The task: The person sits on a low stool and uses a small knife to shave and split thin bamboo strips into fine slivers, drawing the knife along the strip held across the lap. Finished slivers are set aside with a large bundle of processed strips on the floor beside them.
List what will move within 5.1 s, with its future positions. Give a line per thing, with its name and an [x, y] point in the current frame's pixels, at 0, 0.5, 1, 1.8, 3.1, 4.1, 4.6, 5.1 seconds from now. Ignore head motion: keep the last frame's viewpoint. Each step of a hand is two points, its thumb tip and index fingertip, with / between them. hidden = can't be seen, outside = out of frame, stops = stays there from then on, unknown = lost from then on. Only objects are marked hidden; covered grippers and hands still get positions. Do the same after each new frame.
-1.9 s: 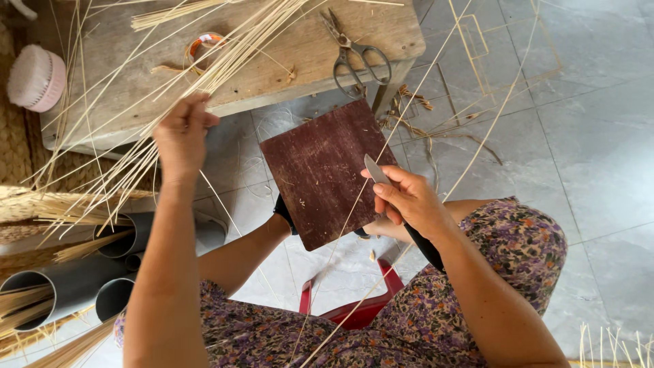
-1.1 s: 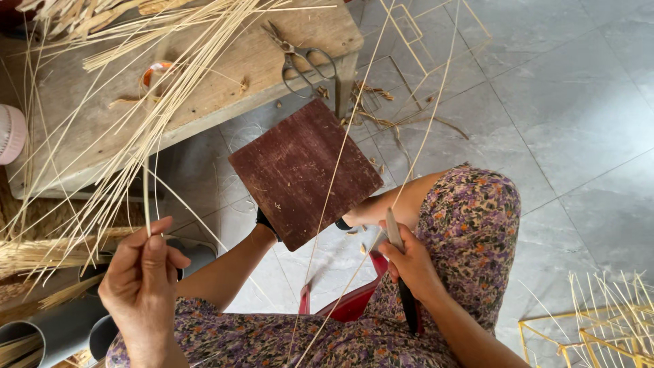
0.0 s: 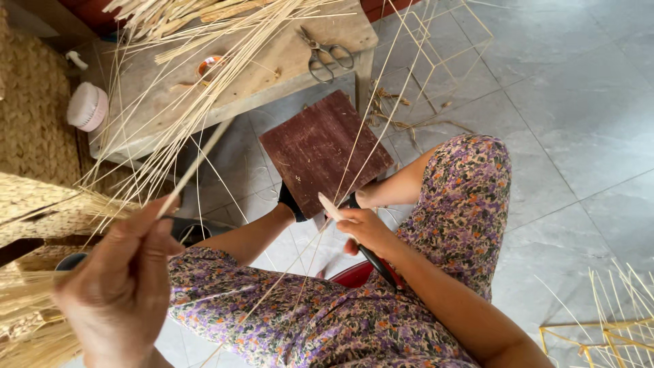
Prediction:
small knife with black handle: [357, 240] [385, 231] [408, 196] [396, 224] [469, 190] [430, 223] [406, 248] [468, 197]
long thin bamboo strip: [204, 153] [383, 152] [364, 178] [408, 151] [406, 189] [406, 194] [407, 193] [430, 176]
left hand: [160, 223]/[161, 204] [293, 240]/[300, 224] [291, 175]/[314, 180] [352, 243]/[347, 216] [293, 243]/[295, 232] [350, 248]/[351, 239] [342, 249]/[345, 241] [318, 263]/[328, 257]
right hand: [339, 225]/[332, 219] [376, 218]/[355, 183] [397, 175]/[384, 139] [386, 212]/[370, 178] [469, 166]/[463, 156] [418, 205]/[405, 186] [399, 231]/[382, 203] [465, 174]/[456, 154]

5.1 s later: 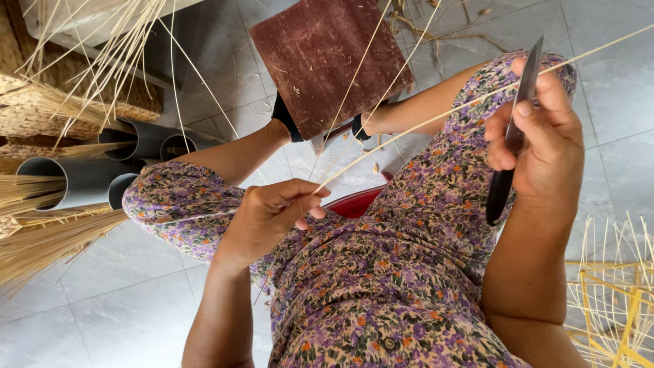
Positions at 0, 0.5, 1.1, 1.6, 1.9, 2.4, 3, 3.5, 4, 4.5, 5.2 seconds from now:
small knife with black handle: [514, 133] [455, 157] [489, 144] [481, 149] [478, 148] [513, 140] [499, 143] [439, 171] [438, 172] [451, 166] [446, 169]
long thin bamboo strip: [475, 101] [457, 103] [469, 104] [504, 88] [504, 87] [497, 100] [513, 87] [506, 94] [485, 112] [499, 107] [501, 107]
left hand: [316, 197]/[328, 190] [361, 177]/[363, 156] [291, 158]/[304, 170] [369, 160]/[361, 129] [390, 145]/[389, 143] [324, 149]/[324, 126] [376, 162]/[383, 158] [388, 149]/[387, 137] [377, 145]/[381, 137] [316, 125]/[314, 122] [360, 138]/[356, 133]
right hand: [521, 102]/[513, 73] [457, 134]/[440, 98] [498, 117]/[492, 90] [487, 124]/[478, 90] [482, 124]/[471, 91] [526, 114]/[524, 84] [507, 118]/[498, 82] [435, 149]/[416, 120] [433, 152]/[412, 122] [450, 147]/[430, 116] [443, 151]/[422, 121]

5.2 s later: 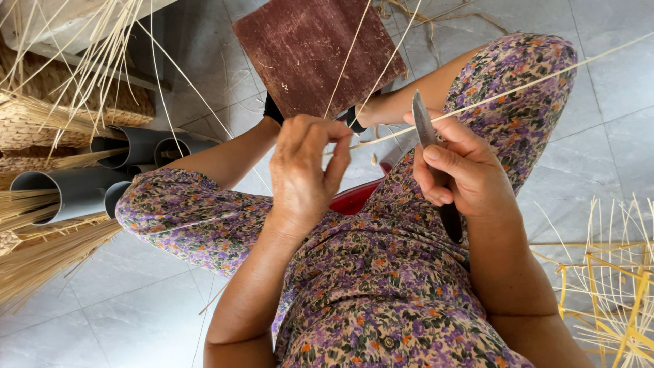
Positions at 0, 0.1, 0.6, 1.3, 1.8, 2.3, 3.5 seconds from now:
small knife with black handle: [436, 167] [440, 165] [454, 160] [415, 169] [444, 157] [449, 145] [392, 184]
long thin bamboo strip: [490, 100] [492, 100] [489, 101] [460, 78] [461, 82] [458, 85] [424, 94]
left hand: [345, 140]/[339, 136] [327, 133]/[322, 131] [197, 125]/[199, 127] [353, 172]/[362, 155] [344, 185]/[351, 168] [341, 180]/[345, 161] [344, 170]/[346, 166]
right hand: [433, 148]/[410, 117] [438, 148]/[414, 116] [453, 142]/[434, 106] [404, 151]/[385, 128] [437, 135]/[421, 100] [445, 117]/[434, 90] [377, 164]/[363, 138]

